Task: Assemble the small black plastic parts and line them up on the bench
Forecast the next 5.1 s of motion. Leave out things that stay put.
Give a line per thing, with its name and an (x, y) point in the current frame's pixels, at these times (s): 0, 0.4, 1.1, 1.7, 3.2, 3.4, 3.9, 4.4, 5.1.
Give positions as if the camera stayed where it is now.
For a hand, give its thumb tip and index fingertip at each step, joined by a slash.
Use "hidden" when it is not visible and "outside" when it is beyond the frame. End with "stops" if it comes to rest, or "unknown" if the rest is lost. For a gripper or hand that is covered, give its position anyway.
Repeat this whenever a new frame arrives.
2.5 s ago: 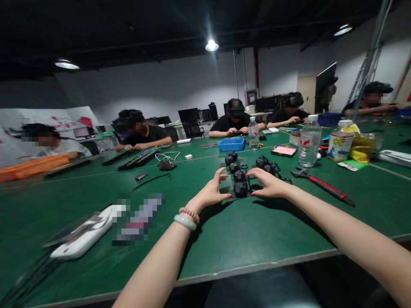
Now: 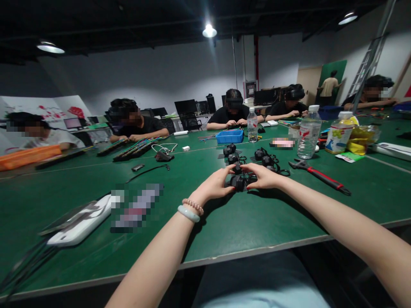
left hand: (234, 190)/(237, 166) (234, 191)/(238, 172) (230, 197)/(233, 177) stops
right hand: (249, 190)/(240, 168) (249, 191)/(240, 168) (245, 197)/(235, 174) (245, 197)/(236, 175) stops

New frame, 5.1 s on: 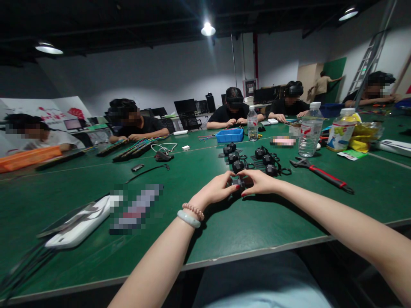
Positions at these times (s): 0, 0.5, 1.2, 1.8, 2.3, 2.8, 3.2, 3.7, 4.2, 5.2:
left hand: (239, 187)/(238, 179) (240, 186)/(238, 170) (242, 186)/(239, 168) (247, 198)/(237, 164) stops
right hand: (244, 197)/(236, 177) (244, 197)/(237, 176) (246, 189)/(237, 173) (247, 189)/(237, 172) (247, 189)/(236, 172) (257, 184)/(246, 165) (256, 185)/(249, 167) (255, 182)/(249, 169) (254, 182)/(244, 166) (248, 191)/(236, 172)

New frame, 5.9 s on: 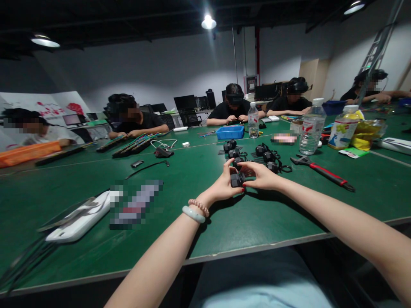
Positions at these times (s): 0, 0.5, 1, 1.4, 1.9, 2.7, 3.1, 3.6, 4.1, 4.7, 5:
right hand: (246, 186)/(238, 165) (245, 185)/(238, 164) (246, 184)/(238, 164) (246, 185)/(238, 164) (244, 183)/(241, 173) (243, 178)/(241, 173) (242, 175)/(242, 176) (243, 173)/(244, 177) (243, 171)/(245, 178) (243, 170)/(245, 177) (242, 174)/(241, 173)

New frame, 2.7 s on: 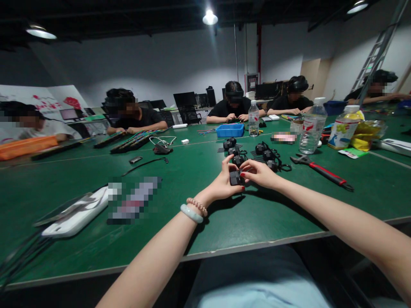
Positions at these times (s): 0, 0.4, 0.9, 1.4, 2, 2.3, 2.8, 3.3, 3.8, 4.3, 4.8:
right hand: (242, 176)/(240, 171) (242, 173)/(241, 174) (242, 171)/(243, 175) (242, 169)/(244, 176) (242, 168)/(244, 175) (242, 172)/(240, 171) (242, 176)/(239, 171) (243, 179)/(239, 170) (245, 181)/(239, 170) (243, 178)/(240, 176) (242, 174)/(243, 179)

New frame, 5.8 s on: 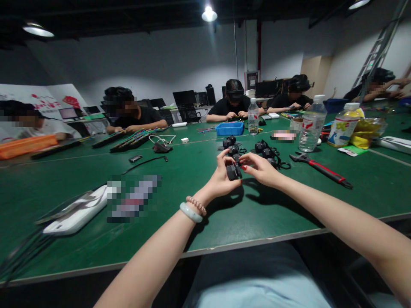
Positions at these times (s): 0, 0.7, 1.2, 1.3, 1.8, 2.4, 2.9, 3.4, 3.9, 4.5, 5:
right hand: (243, 170)/(240, 164) (244, 181)/(238, 167) (242, 178)/(238, 167) (242, 178)/(238, 167) (242, 174)/(239, 168) (242, 172)/(240, 168) (242, 172)/(240, 169) (241, 170)/(240, 170) (242, 169)/(240, 170) stops

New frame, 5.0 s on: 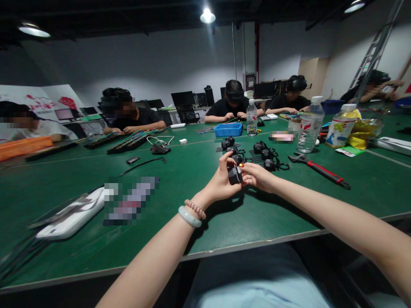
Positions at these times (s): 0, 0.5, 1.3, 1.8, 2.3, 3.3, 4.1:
right hand: (240, 168)/(240, 170) (243, 175)/(240, 163) (241, 177)/(239, 165) (241, 174)/(238, 166) (241, 172)/(239, 168) (241, 168)/(239, 166) (241, 180)/(239, 165)

